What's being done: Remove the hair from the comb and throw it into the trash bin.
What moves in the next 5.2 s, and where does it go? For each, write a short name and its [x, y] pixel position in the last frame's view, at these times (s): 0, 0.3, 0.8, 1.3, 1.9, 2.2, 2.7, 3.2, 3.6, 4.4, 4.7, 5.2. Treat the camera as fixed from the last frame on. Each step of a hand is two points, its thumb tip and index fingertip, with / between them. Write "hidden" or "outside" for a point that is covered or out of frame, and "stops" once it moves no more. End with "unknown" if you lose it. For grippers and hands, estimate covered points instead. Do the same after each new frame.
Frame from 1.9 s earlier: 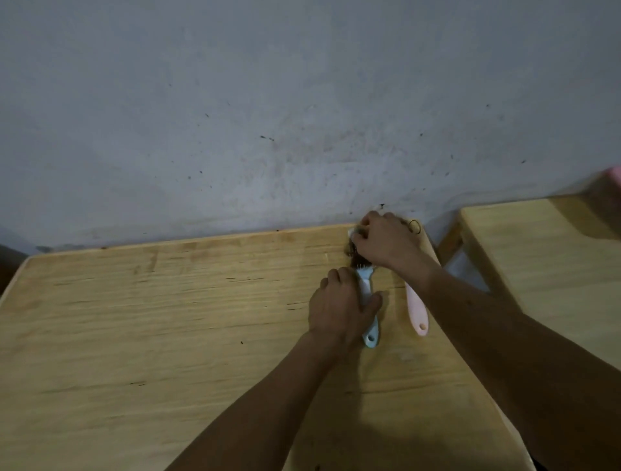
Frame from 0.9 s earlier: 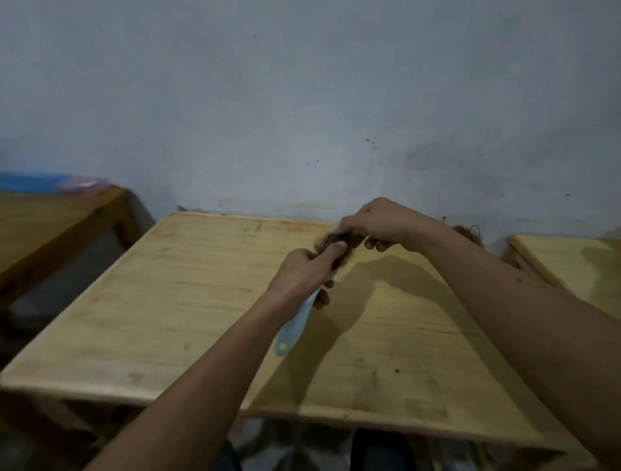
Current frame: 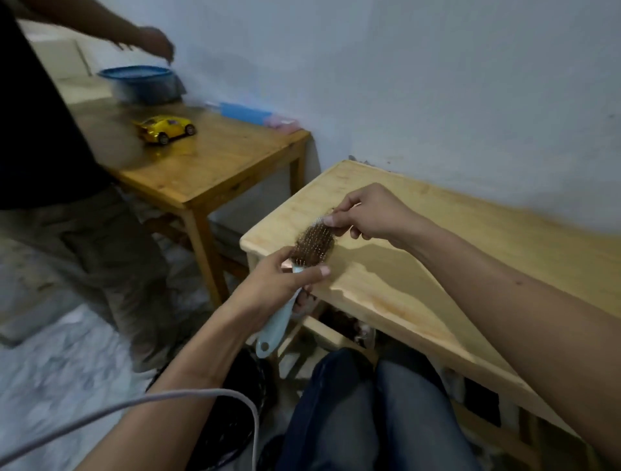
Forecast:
light blue hairbrush: [296, 277] [200, 305] [92, 423] outside [83, 440] [107, 422] [71, 448] [114, 408] [74, 440] [63, 414] [116, 378] [77, 390]
clump of brown hair: [314, 244] [216, 269] [104, 383] [56, 433] [88, 400] [114, 385] [93, 406] [157, 380] [157, 367] [182, 383] [168, 389] [204, 372]
left hand: [328, 273]/[317, 260] [220, 303]/[221, 297] [104, 423]/[102, 419] outside [95, 436]/[68, 441] [120, 420]/[95, 422] [90, 447]/[57, 459] [129, 400]/[118, 405] [81, 417]/[74, 440] [71, 395]/[57, 413] [123, 377]/[137, 389] [90, 405]/[100, 402]
right hand: [324, 222]/[335, 225] [227, 240]/[235, 244] [133, 333]/[139, 335] [153, 329]/[153, 332] [156, 349]/[159, 353] [162, 341]/[165, 328] [179, 362]/[188, 363] [143, 364]/[145, 357] [199, 326]/[199, 326] [212, 354]/[213, 354] [166, 384]/[148, 356] [197, 360]/[201, 359]

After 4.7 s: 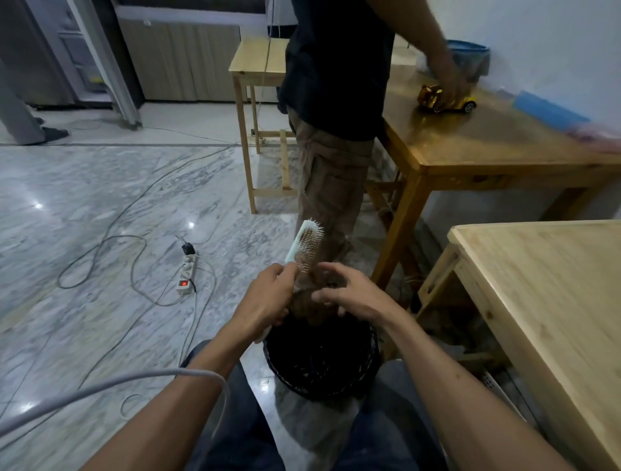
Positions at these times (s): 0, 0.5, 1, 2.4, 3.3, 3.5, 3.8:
light blue hairbrush: [292, 260] [271, 248] [292, 262] [284, 262] [293, 268] [279, 260] [282, 264]
clump of brown hair: [310, 299] [337, 313] [305, 308] hidden hidden hidden hidden
left hand: [296, 263]/[297, 280] [271, 264]/[275, 267] [285, 278]/[292, 282] [281, 268]/[283, 282] [289, 274]/[290, 277] [275, 269]/[277, 275] [277, 273]/[279, 274]
right hand: [312, 294]/[314, 266] [339, 300]/[341, 302] [315, 273]/[314, 278] [325, 259]/[337, 240] [321, 247]/[319, 251] [333, 262]/[331, 265] [337, 258]/[332, 257]

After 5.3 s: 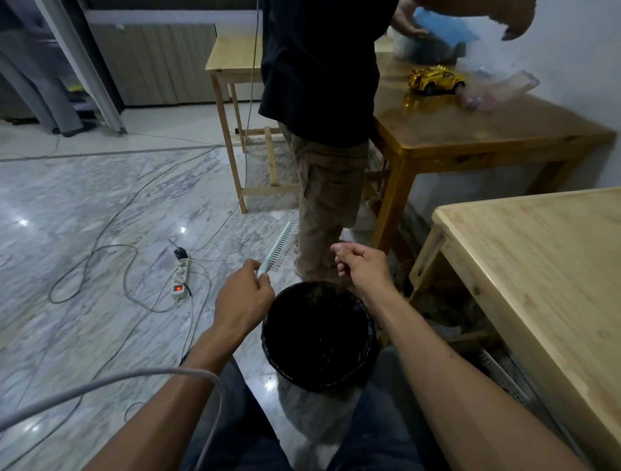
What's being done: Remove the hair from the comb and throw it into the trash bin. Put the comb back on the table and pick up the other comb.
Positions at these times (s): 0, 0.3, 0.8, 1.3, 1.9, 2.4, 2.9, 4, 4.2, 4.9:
light blue hairbrush: [266, 265] [269, 266] [285, 270] [265, 268] [287, 284] [279, 280] [289, 262] outside outside outside
left hand: [265, 270]/[263, 266] [268, 270]/[266, 265] [281, 273]/[283, 271] [258, 273]/[259, 271] [277, 288]/[272, 303] [273, 287]/[266, 292] [293, 274]/[291, 268] outside outside outside
right hand: [335, 250]/[331, 250] [344, 275]/[328, 262] [308, 250]/[308, 261] [324, 257]/[318, 272] [325, 248]/[326, 248] [333, 254]/[333, 273] [319, 224]/[325, 223] outside outside outside

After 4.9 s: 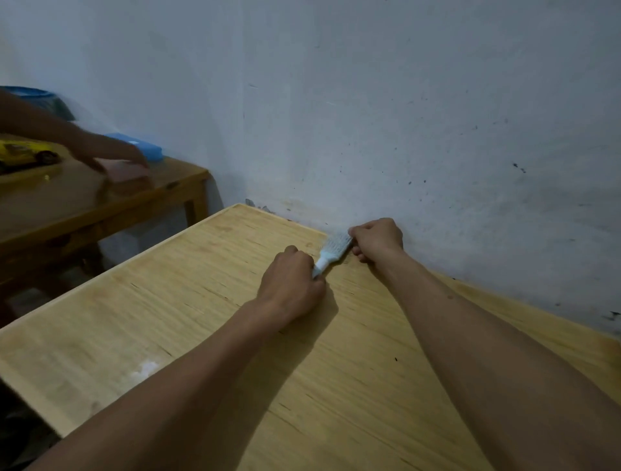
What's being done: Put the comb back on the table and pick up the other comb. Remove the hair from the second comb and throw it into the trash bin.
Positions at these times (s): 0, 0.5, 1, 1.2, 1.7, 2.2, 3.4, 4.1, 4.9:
pink hairbrush: outside outside outside outside [616, 384] [428, 307] outside outside outside
clump of brown hair: outside outside outside outside outside [475, 309] outside outside outside
left hand: [318, 270]/[310, 276] [322, 273]/[305, 264] [492, 348]/[445, 324] outside/[571, 401] outside [451, 359]/[435, 347] outside outside outside
right hand: [354, 229]/[354, 235] [353, 228]/[355, 243] [477, 250]/[492, 267] [594, 302]/outside outside [454, 274]/[461, 288] outside outside outside

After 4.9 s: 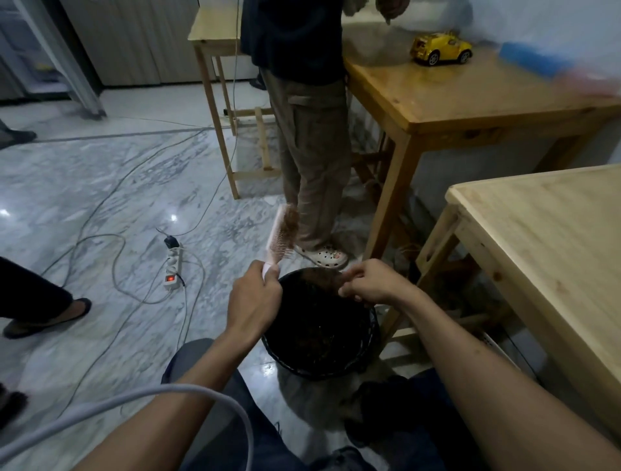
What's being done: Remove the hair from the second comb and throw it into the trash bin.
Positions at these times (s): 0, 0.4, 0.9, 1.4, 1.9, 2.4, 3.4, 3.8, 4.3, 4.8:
pink hairbrush: [272, 260] [284, 253] [284, 251] [269, 233] [289, 250] [237, 247] [245, 254] [276, 249] [260, 251] [277, 239]
clump of brown hair: [289, 228] [310, 229] [309, 220] [289, 199] [316, 218] [245, 212] [253, 220] [303, 222] [273, 222] [303, 230]
left hand: [273, 263]/[272, 280] [283, 259]/[280, 271] [285, 257]/[281, 268] [269, 237]/[271, 253] [288, 254]/[288, 264] [237, 248]/[246, 263] [244, 253]/[253, 267] [273, 255]/[274, 268] [263, 256]/[272, 263] [275, 243]/[285, 254]
right hand: [339, 290]/[340, 279] [309, 272]/[309, 276] [323, 276]/[321, 253] [330, 281]/[328, 282] [316, 262]/[310, 270] [353, 262]/[343, 270] [328, 254]/[319, 269] [313, 231]/[321, 226] [343, 256]/[338, 258] [363, 254]/[361, 248]

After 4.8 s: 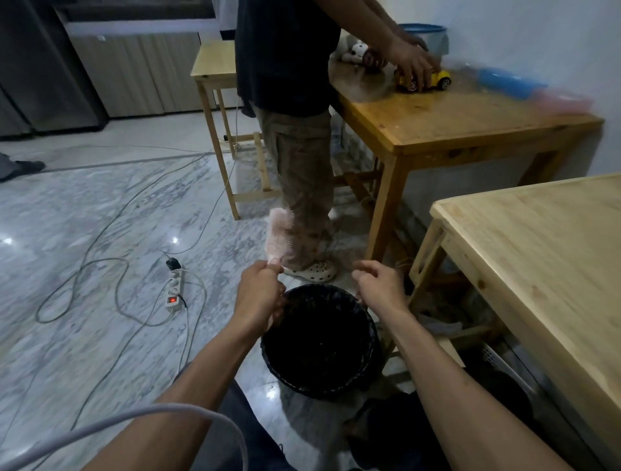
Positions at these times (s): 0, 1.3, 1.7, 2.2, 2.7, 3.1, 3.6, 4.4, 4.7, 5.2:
pink hairbrush: [275, 256] [289, 253] [252, 242] [278, 262] [272, 265] [265, 261] [282, 271] [292, 277] [280, 271] [283, 270]
clump of brown hair: [299, 248] [311, 320] [337, 339] hidden hidden hidden hidden hidden hidden hidden
left hand: [273, 260]/[282, 270] [291, 250]/[291, 267] [249, 242]/[252, 249] [277, 264]/[279, 271] [273, 266]/[278, 273] [263, 268]/[265, 270] [279, 278]/[277, 270] [289, 285]/[288, 277] [276, 275]/[277, 277] [280, 270]/[276, 270]
right hand: [357, 268]/[355, 263] [309, 273]/[303, 273] [354, 277]/[346, 277] [341, 278]/[335, 266] [329, 262]/[328, 266] [328, 273]/[323, 268] [325, 263]/[322, 267] [316, 260]/[314, 275] [337, 268]/[336, 289] [327, 269]/[332, 251]

